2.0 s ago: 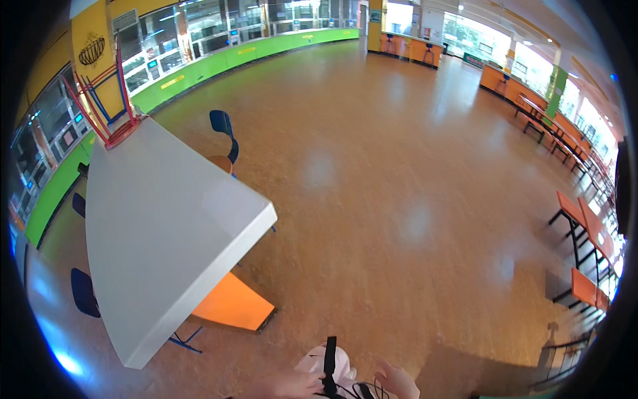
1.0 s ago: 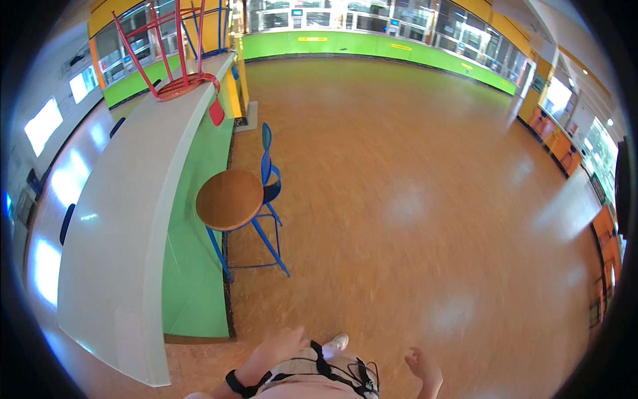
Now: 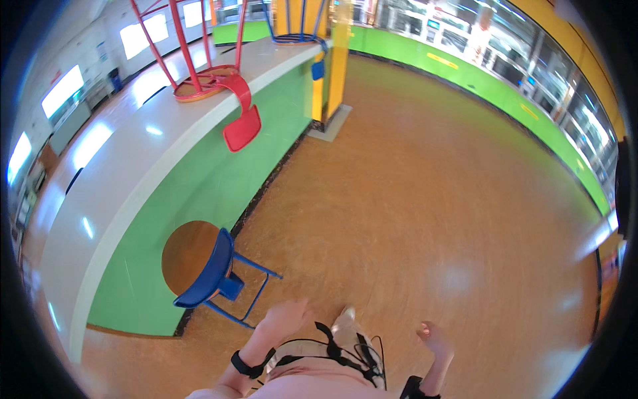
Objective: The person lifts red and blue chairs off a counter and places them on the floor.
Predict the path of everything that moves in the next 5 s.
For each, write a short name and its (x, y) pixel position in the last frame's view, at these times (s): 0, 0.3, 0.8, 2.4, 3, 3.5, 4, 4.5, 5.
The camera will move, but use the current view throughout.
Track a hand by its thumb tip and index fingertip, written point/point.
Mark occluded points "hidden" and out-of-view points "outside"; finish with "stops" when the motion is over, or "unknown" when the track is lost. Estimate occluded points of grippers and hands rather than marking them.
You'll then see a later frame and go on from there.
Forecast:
red bar chair with wooden seat: (206, 83) (206, 83) (206, 83) (210, 78) (215, 78) (221, 80) (218, 87) (224, 86) (228, 84)
left hand: (310, 317)/(305, 305) (305, 280)/(298, 281) (255, 173)/(239, 164) (186, 66)/(189, 72) (189, 63)/(191, 70) (195, 66)/(194, 73) (199, 80)/(199, 86) (204, 81)/(203, 86) (205, 79)/(204, 83)
right hand: (416, 333)/(424, 323) (390, 254)/(394, 250) (316, 162)/(308, 161) (231, 47)/(235, 50) (237, 44)/(242, 47) (246, 46)/(252, 49) (244, 60)/(251, 64) (251, 62)/(259, 64) (256, 61)/(263, 64)

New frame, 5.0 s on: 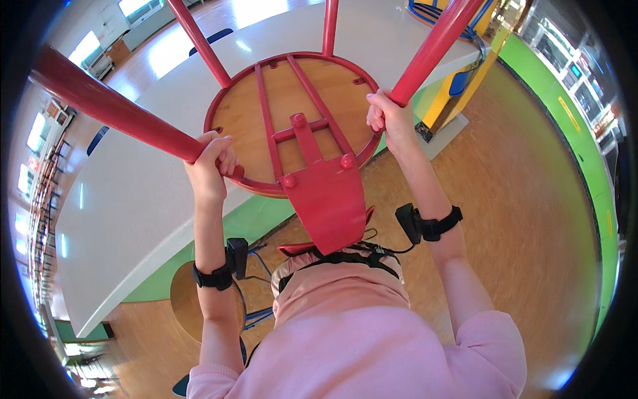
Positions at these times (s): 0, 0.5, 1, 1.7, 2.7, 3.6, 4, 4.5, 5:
red bar chair with wooden seat: (295, 120) (295, 129) (295, 105) (296, 84) (357, 79) (362, 77) (365, 79) (373, 78) (373, 76)
left hand: (225, 138)/(217, 156) (223, 151)/(214, 172) (225, 132)/(214, 148) (236, 99)/(222, 110) (291, 82)/(280, 88) (282, 108)/(276, 115) (288, 109)/(279, 115) (293, 109)/(282, 114) (295, 107)/(285, 113)
right hand: (370, 96)/(384, 112) (384, 119)/(397, 137) (382, 100)/(394, 119) (380, 88)/(389, 102) (405, 82)/(411, 91) (372, 53)/(375, 60) (379, 60)/(381, 65) (389, 63)/(392, 68) (386, 54)/(390, 60)

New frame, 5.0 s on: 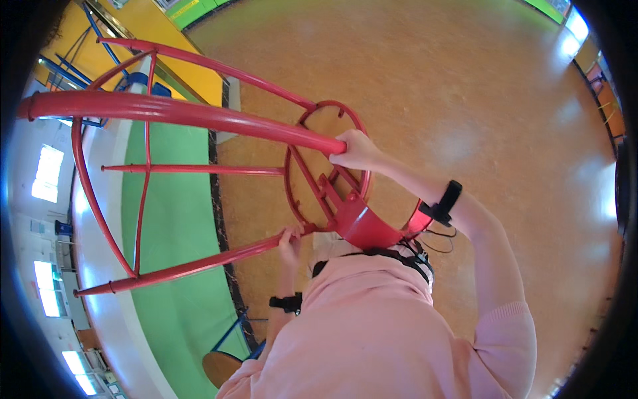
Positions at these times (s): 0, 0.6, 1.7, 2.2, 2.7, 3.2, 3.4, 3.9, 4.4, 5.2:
red bar chair with wooden seat: (327, 170) (328, 165) (337, 165) (334, 164) (332, 159) (344, 160) (326, 156) (321, 143) (297, 143) (238, 161)
left hand: (291, 224)/(289, 234) (299, 226)/(300, 230) (284, 233)/(296, 226) (283, 244)/(288, 242) (233, 194)/(220, 170) (294, 141)/(290, 130) (278, 136)/(275, 129) (253, 140)/(249, 134) (231, 164)/(223, 158) (210, 227)/(207, 223)
right hand: (335, 158)/(336, 155) (327, 152)/(330, 148) (308, 147)/(319, 141) (306, 147)/(313, 142) (295, 146)/(303, 143) (302, 141)/(309, 134) (346, 120)/(345, 108) (475, 188)/(470, 177) (462, 191)/(456, 182) (432, 201)/(433, 196)

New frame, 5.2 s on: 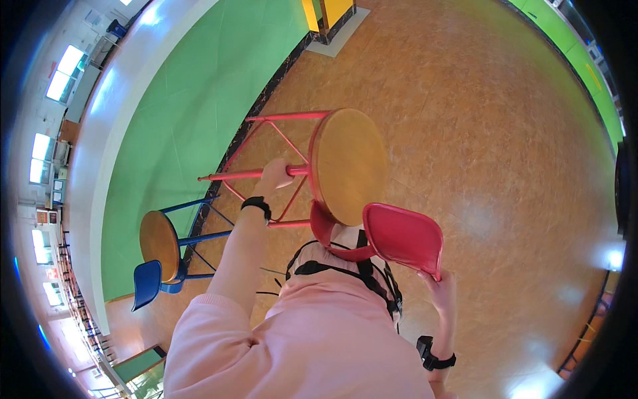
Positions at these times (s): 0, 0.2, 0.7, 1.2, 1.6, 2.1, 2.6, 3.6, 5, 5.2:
red bar chair with wooden seat: (348, 166) (337, 164) (313, 165) (287, 168) (265, 178) (259, 155) (261, 122) (245, 137) (209, 131) (209, 129)
left hand: (290, 177)/(290, 172) (283, 185)/(282, 180) (276, 205)/(274, 197) (263, 207)/(260, 202) (257, 218)/(255, 214) (249, 203)/(247, 201) (257, 181)/(255, 179) (270, 196)/(266, 196) (248, 182)/(246, 183) (248, 180)/(245, 182)
right hand: (419, 273)/(422, 271) (420, 268)/(423, 262) (419, 249)/(424, 241) (410, 245)/(416, 236) (387, 244)/(393, 233) (389, 186)/(390, 176) (386, 129)/(383, 123) (363, 114)/(346, 110) (243, 96)/(236, 95) (239, 98)/(232, 96)

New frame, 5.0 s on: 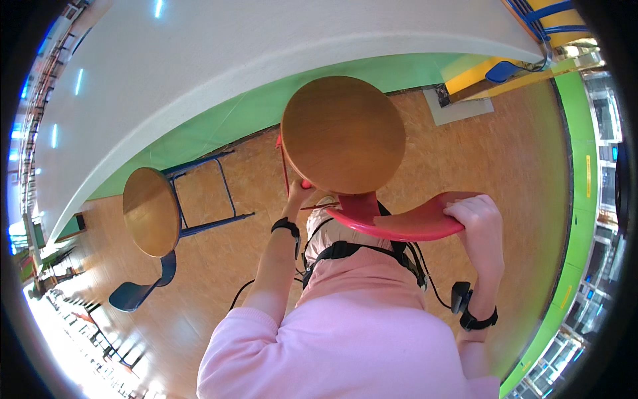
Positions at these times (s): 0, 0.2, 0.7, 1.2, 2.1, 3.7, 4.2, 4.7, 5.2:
red bar chair with wooden seat: (343, 136) (343, 133) (322, 133) (338, 124) (331, 134) (328, 121) (328, 124) (333, 128) (340, 147)
left hand: (316, 185)/(311, 182) (317, 183)/(311, 180) (307, 190)/(300, 181) (285, 183)/(281, 171) (304, 238)/(320, 216) (291, 235)/(307, 214) (308, 228)/(308, 220) (317, 277)/(323, 243) (321, 273)/(320, 248)
right hand: (457, 220)/(454, 212) (451, 215)/(449, 206) (426, 189)/(429, 194) (421, 184)/(430, 156) (430, 191)/(427, 183) (418, 204)/(418, 193) (420, 210)/(418, 199) (423, 233)/(421, 223) (412, 247)/(411, 237)

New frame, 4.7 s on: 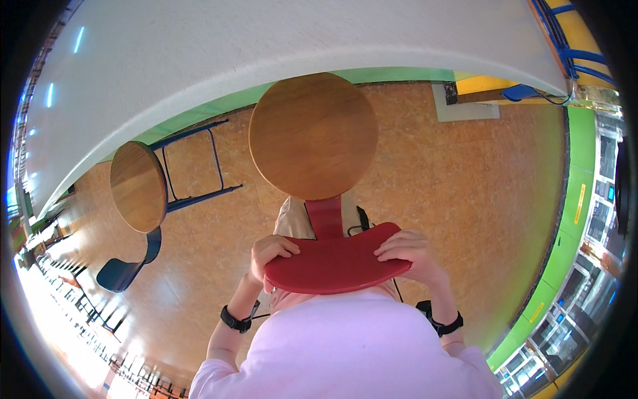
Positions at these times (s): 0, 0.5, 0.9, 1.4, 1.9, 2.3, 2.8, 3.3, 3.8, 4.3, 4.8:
red bar chair with wooden seat: (313, 137) (318, 151) (316, 157) (317, 155) (318, 141) (310, 140) (309, 131) stops
left hand: (273, 296)/(287, 257) (281, 286)/(287, 255) (271, 272)/(278, 247) (259, 273)/(271, 238) (248, 248)/(265, 218) (252, 234)/(265, 211) (267, 228)/(265, 219) (309, 216)/(314, 206) (386, 214)/(384, 208) (521, 148)/(531, 127) unknown
right hand: (388, 266)/(388, 257) (377, 272)/(377, 263) (371, 268)/(373, 259) (365, 262)/(366, 252) (358, 247)/(366, 227) (361, 236)/(365, 212) (403, 244)/(403, 233) (377, 259)/(378, 253) (435, 249)/(440, 243) (505, 179)/(518, 164) (550, 103)/(538, 97)

